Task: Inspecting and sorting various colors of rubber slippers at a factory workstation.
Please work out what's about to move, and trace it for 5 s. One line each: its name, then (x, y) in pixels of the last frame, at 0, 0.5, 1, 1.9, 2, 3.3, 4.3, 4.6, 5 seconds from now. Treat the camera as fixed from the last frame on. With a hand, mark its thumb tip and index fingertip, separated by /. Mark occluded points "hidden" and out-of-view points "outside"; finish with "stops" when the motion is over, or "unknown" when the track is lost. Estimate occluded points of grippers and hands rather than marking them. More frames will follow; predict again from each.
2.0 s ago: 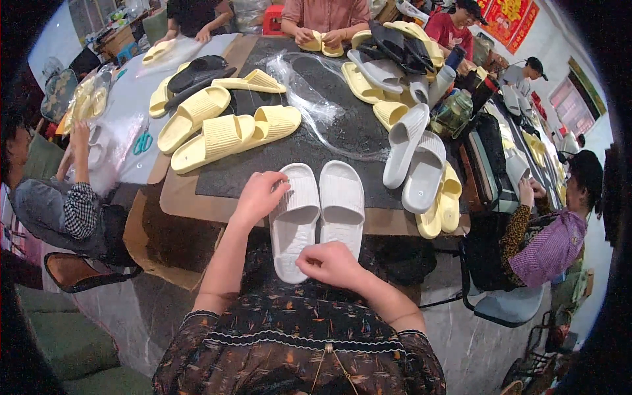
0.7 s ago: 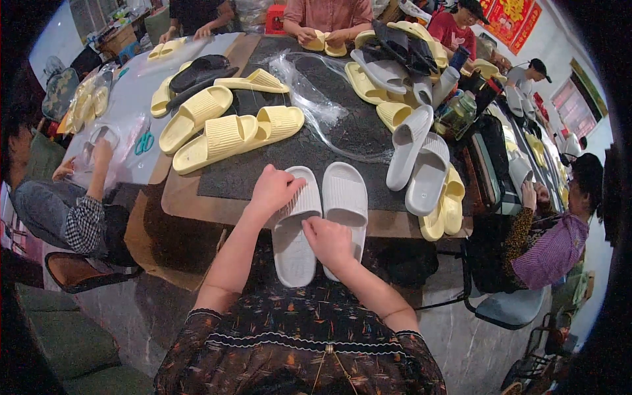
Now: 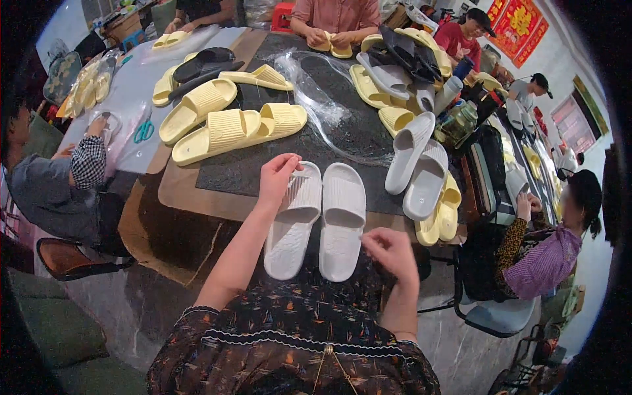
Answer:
thin clear plastic tie: hidden (303, 168) (341, 226) hidden hidden (334, 161) (343, 155) stops
left hand: (296, 159)/(300, 159) (299, 159)/(304, 159) (306, 160)/(310, 161) (349, 185)/(346, 181) (349, 186)/(346, 183) (332, 154)/(335, 156) stops
right hand: (365, 239)/(365, 239) (392, 231)/(390, 234) (345, 238)/(340, 239) (338, 218)/(340, 217) (338, 219)/(340, 218) (344, 195)/(346, 189) (348, 163)/(345, 165) stops

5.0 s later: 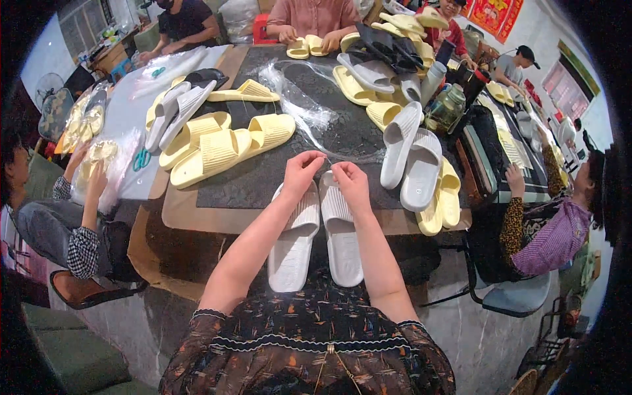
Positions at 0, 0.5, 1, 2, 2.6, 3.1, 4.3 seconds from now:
left hand: (322, 159)/(325, 156) (322, 159)/(325, 158) (323, 160)/(325, 158) (324, 163)/(326, 163) (325, 166)/(327, 166) (324, 167)/(324, 169) (326, 170)/(326, 172)

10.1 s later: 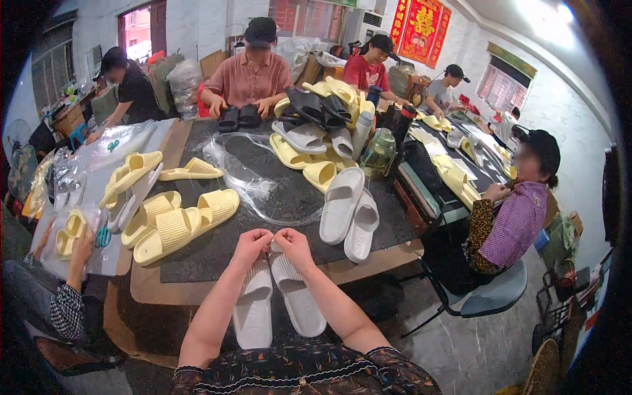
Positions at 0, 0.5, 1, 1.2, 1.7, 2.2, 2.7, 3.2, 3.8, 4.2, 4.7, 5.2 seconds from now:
light gray slipper (left foot): (254, 298) (254, 296) (253, 298) (253, 297) (254, 297) (254, 299) (254, 297) (254, 298) (254, 298) (247, 295) (257, 282) (387, 193)
light gray slipper (right foot): (296, 290) (297, 289) (297, 290) (296, 290) (297, 289) (297, 289) (296, 287) (296, 288) (293, 279) (283, 280) (293, 261) (398, 212)
yellow slipper (left foot): (64, 240) (64, 240) (64, 240) (64, 240) (64, 240) (64, 240) (64, 240) (64, 240) (64, 240) (154, 169) (157, 157) (214, 231)
yellow slipper (right foot): (77, 228) (77, 228) (77, 228) (77, 228) (77, 228) (77, 228) (77, 228) (77, 228) (77, 228) (163, 198) (172, 183) (242, 260)
left hand: (271, 236)/(273, 238) (270, 232)/(272, 234) (270, 234)/(272, 236) (270, 236)/(272, 237) (272, 237)/(275, 238) (273, 233)/(276, 234) (267, 229)/(269, 231) (266, 227)/(270, 228) (180, 195)/(171, 172) (156, 178)/(163, 154) (158, 170)/(160, 166) (222, 250)/(216, 243)
right hand: (276, 235)/(275, 237) (277, 234)/(276, 236) (276, 235)/(275, 237) (276, 235)/(274, 238) (277, 236)/(276, 237) (277, 234)/(276, 236) (278, 236)/(277, 237) (284, 246)/(286, 244) (272, 301)/(288, 282) (260, 303)/(282, 287) (279, 287)/(292, 282) (398, 193)/(397, 199)

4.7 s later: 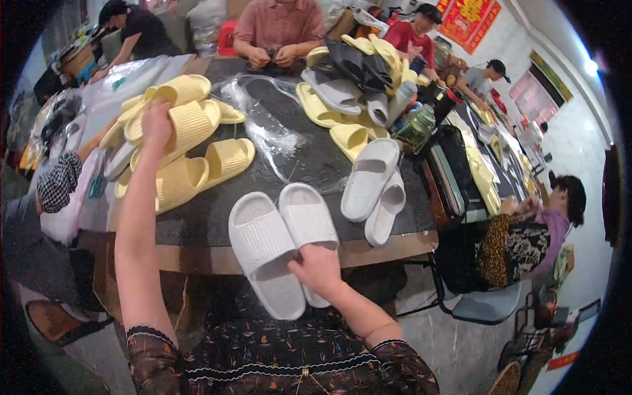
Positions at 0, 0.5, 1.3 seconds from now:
light gray slipper (left foot): (266, 254) (417, 176) (409, 174)
light gray slipper (right foot): (310, 237) (423, 200) (418, 198)
yellow slipper (left foot): (166, 97) (226, 195) (261, 246)
yellow slipper (right foot): (180, 128) (254, 232) (301, 254)
left hand: (165, 111)/(170, 106) (231, 213)/(225, 204) (274, 245)/(268, 225)
right hand: (289, 262)/(303, 258) (429, 179)/(425, 185) (311, 245)/(298, 221)

